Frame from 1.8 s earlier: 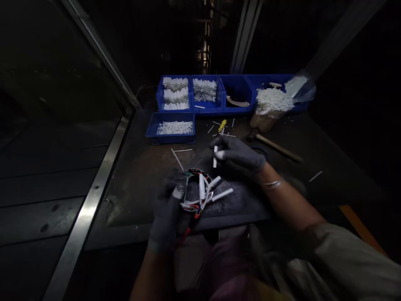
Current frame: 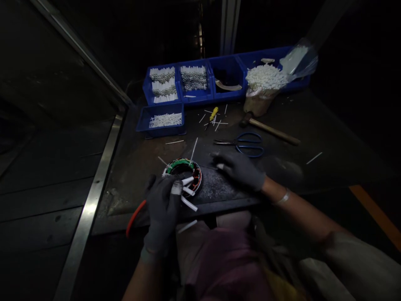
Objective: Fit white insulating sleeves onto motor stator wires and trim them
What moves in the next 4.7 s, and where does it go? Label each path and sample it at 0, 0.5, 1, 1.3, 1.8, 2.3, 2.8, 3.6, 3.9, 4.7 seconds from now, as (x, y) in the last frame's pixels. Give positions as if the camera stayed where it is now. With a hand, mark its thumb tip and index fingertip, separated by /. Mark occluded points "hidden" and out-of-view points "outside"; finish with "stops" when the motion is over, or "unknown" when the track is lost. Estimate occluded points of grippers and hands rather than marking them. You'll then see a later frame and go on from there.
motor stator with wires and red cable: (184, 178) (184, 179) (184, 181) (182, 182) (176, 187) (179, 185) (181, 185) (181, 185) (182, 184) (186, 186)
white insulating sleeve: (187, 226) (192, 232) (195, 237) (193, 234) (173, 220) (171, 207) (180, 210) (173, 212) (175, 206) hidden
left hand: (178, 182)/(184, 178) (180, 182)/(185, 181) (177, 184)/(185, 177) (168, 190)/(177, 176) (163, 190)/(174, 172) (167, 198)/(176, 176) (177, 203)/(183, 185) (172, 203)/(182, 184) (173, 199)/(183, 181) (182, 192)/(188, 190)
right hand: (219, 166)/(212, 158) (216, 187)/(212, 182) (192, 241)/(190, 236) (208, 235)/(199, 234) (197, 228)/(184, 228) (184, 211)/(185, 206) (196, 215)/(192, 204) (185, 204)/(182, 221) (179, 204)/(175, 211) (211, 193)/(200, 192)

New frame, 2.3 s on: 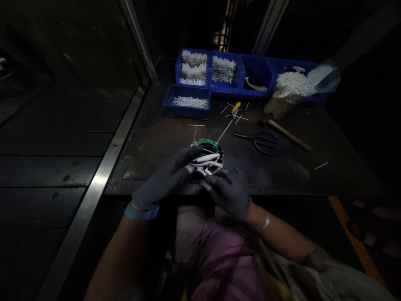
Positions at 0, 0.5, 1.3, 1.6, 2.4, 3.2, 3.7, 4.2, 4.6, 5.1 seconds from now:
motor stator with wires and red cable: (207, 159) (206, 161) (207, 161) (207, 160) (211, 162) (212, 166) (212, 167) (213, 167) (211, 162) (211, 162)
white insulating sleeve: (204, 174) (211, 178) (206, 178) (207, 174) hidden hidden hidden hidden hidden hidden
left hand: (197, 167)/(208, 149) (199, 176)/(208, 161) (196, 175)/(208, 160) (196, 173)/(207, 158) (210, 165)/(214, 166) (215, 161)/(212, 162) (213, 163)/(217, 161) (208, 184)/(206, 159) (213, 180)/(214, 166) (216, 174)/(212, 164)
right hand: (207, 184)/(206, 181) (216, 190)/(213, 181) (211, 177)/(202, 194) (206, 176)/(195, 184) (231, 175)/(221, 171) (227, 187)/(221, 174) (222, 170)/(221, 169) (224, 171)/(219, 170) (227, 180)/(219, 177) (226, 171)/(217, 175)

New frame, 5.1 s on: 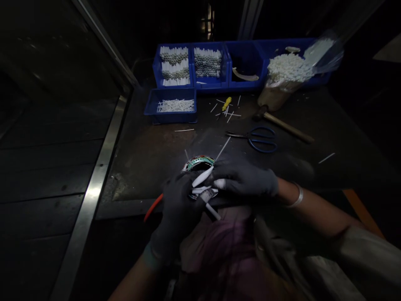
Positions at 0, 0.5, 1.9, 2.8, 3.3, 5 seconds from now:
left hand: (207, 188)/(202, 176) (209, 191)/(204, 173) (204, 192)/(210, 180) (207, 205)/(215, 185) (209, 197)/(218, 184) (212, 177)/(209, 175)
right hand: (215, 187)/(207, 190) (218, 185)/(212, 184) (218, 190)/(214, 185) (214, 214)/(219, 187) (220, 195)/(217, 185) (284, 110)/(282, 107)

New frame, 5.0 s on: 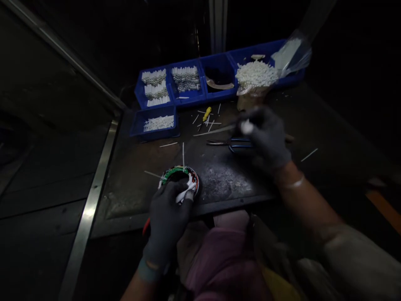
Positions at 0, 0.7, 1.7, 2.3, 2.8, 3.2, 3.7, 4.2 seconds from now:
wooden-handled hammer: (288, 138) (288, 138) (288, 138) (288, 138) (288, 138) (288, 138) (288, 138) (260, 171)
white cable tie: (215, 131) (213, 202) (200, 191) (191, 187) (192, 191) (187, 189) (180, 172) (179, 166)
left hand: (189, 190)/(187, 187) (190, 190)/(189, 191) (190, 192)/(193, 179) (189, 195)/(193, 177) (188, 191)/(193, 180) (192, 195)/(190, 184) (189, 188)/(191, 186) (171, 200)/(179, 189)
right hand: (242, 122)/(242, 117) (240, 219)/(233, 218) (203, 193)/(200, 189) (196, 193)/(191, 189) (192, 196)/(195, 201) (192, 190)/(189, 189) (222, 135)/(218, 132) (248, 189)/(242, 176)

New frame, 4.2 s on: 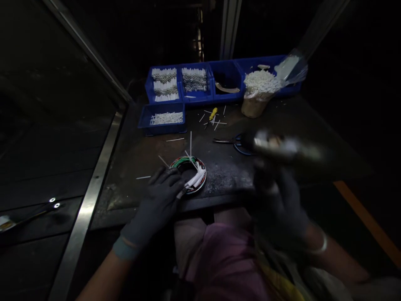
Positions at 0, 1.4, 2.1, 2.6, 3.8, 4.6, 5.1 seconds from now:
wooden-handled hammer: (271, 161) (242, 156) stops
white cable tie: hidden hidden (217, 194) (204, 190) (204, 183) (202, 183) (192, 184)
left hand: (181, 190)/(189, 181) (193, 183)/(196, 171) (197, 189)/(195, 172) (197, 189)/(189, 164) (195, 188)/(198, 177) (195, 188)/(198, 177) (195, 188)/(195, 177)
right hand: (258, 179)/(250, 169) (250, 88)/(248, 85) (234, 217)/(238, 215) (209, 197)/(211, 194) (209, 186)/(204, 182) (207, 188)/(202, 183) (198, 185)/(197, 184)

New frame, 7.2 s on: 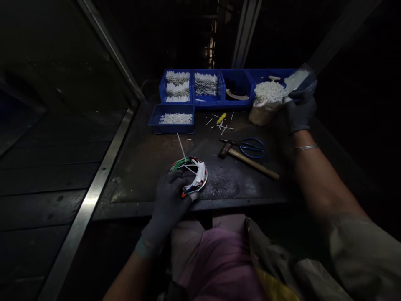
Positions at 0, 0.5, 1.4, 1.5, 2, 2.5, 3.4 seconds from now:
white cable tie: (280, 101) (215, 194) (195, 189) (195, 189) (194, 189) (195, 190) (196, 161)
right hand: (287, 98)/(293, 94) (239, 205)/(231, 200) (198, 194)/(200, 190) (197, 195)/(200, 193) (194, 193)/(196, 191) (200, 191)/(200, 196) (186, 166)/(188, 167)

